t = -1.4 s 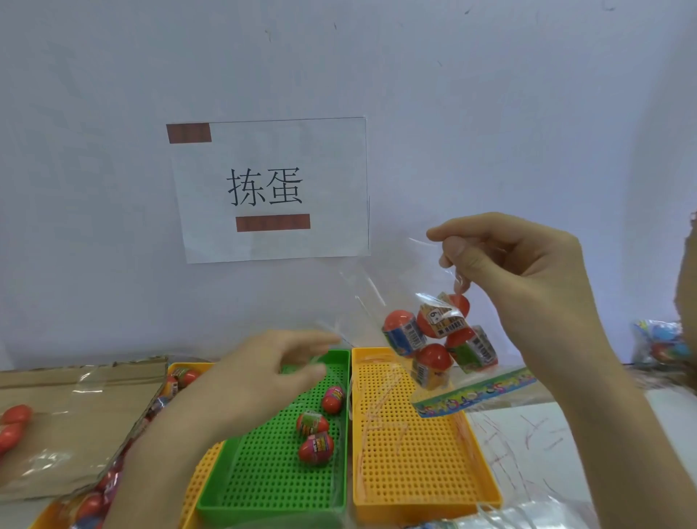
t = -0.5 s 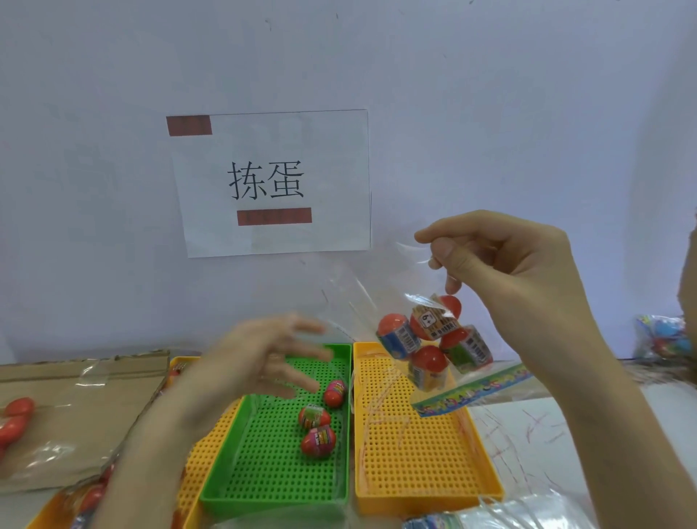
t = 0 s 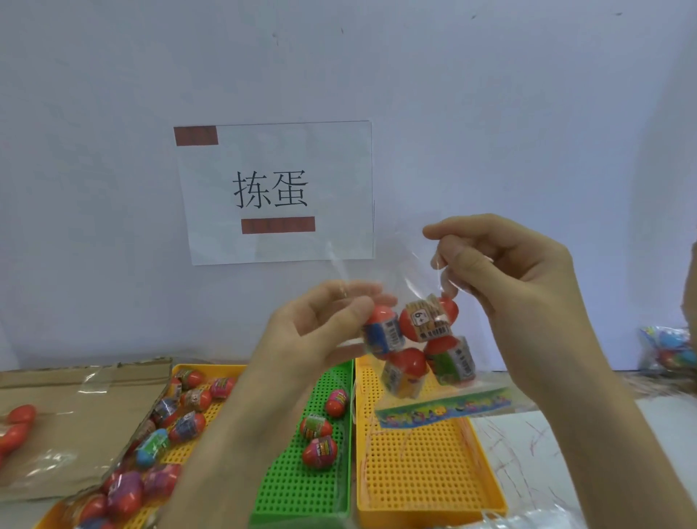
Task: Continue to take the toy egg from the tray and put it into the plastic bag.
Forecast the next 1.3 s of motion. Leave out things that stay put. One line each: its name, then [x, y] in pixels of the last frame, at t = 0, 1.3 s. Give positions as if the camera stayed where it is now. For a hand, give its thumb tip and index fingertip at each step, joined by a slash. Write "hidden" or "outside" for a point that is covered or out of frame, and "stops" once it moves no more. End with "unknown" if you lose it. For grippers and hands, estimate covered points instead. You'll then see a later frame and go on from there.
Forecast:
clear plastic bag of toy eggs: [418, 342] [371, 329]
left hand: [375, 307]/[388, 297] [378, 300]/[384, 266]
right hand: [443, 245]/[428, 236] [400, 267]/[408, 275]

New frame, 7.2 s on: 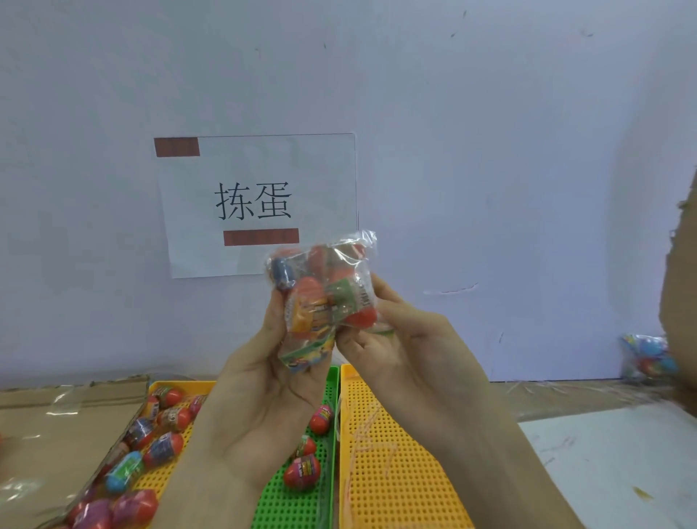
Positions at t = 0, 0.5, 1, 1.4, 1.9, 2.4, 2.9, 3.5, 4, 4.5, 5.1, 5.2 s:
clear plastic bag of toy eggs: hidden hidden [362, 301] [353, 319] [345, 326] [359, 340] [359, 337] [363, 333] [359, 289] [338, 328] [342, 319] [348, 323]

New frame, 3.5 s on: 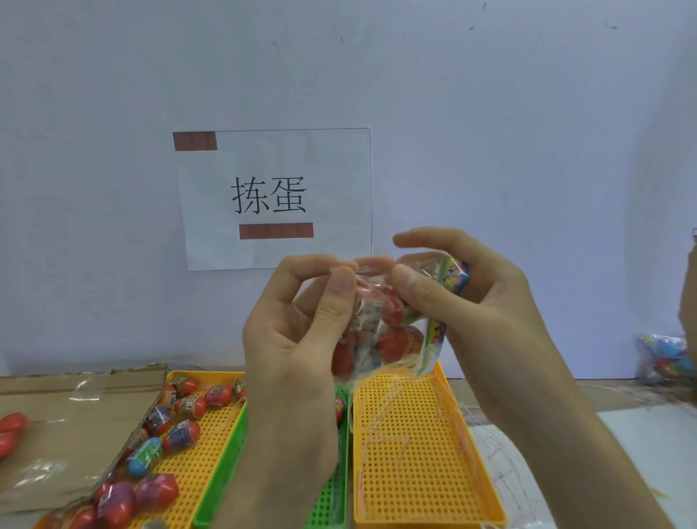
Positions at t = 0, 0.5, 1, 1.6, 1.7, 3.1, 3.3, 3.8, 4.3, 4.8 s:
clear plastic bag of toy eggs: [387, 325] [382, 282] [359, 320] [365, 310] [370, 315] [368, 365] [366, 384] [366, 374] [358, 360] [357, 383]
left hand: [347, 275]/[357, 278] [381, 294]/[373, 258] [392, 332]/[371, 269] [322, 268]/[343, 275] [319, 274]/[351, 279] [380, 336]/[364, 316] [364, 333]/[355, 330] [377, 327]/[355, 333] [359, 340]/[351, 325] [367, 357]/[361, 344]
right hand: [395, 274]/[391, 245] [420, 261]/[422, 273] [388, 317]/[383, 296] [402, 283]/[405, 267] [413, 282]/[411, 264] [368, 318]/[377, 315] [358, 323]/[372, 324] [385, 342]/[390, 331] [397, 330]/[391, 328] [403, 346]/[400, 347]

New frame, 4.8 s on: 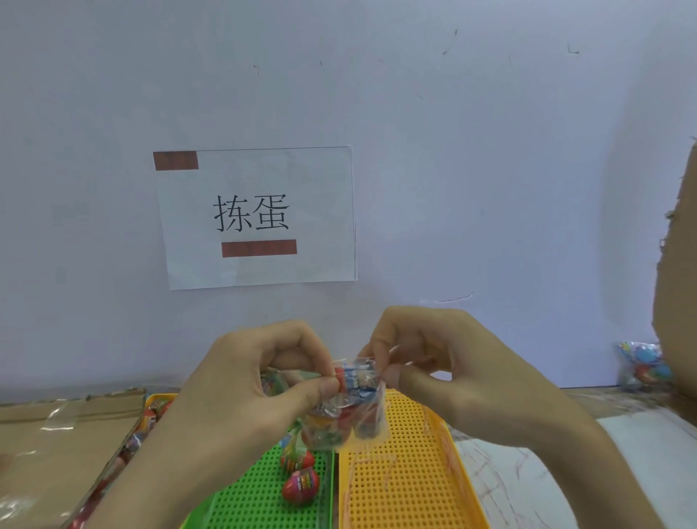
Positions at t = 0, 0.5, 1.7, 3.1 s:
clear plastic bag of toy eggs: [335, 406] [326, 369] [373, 366] [358, 354]
left hand: [345, 378]/[339, 365] [337, 360]/[339, 341] [352, 363]/[335, 329] [333, 328]/[350, 337]
right hand: [381, 365]/[377, 367] [355, 348]/[364, 354] [378, 285]/[381, 332] [394, 306]/[372, 295]

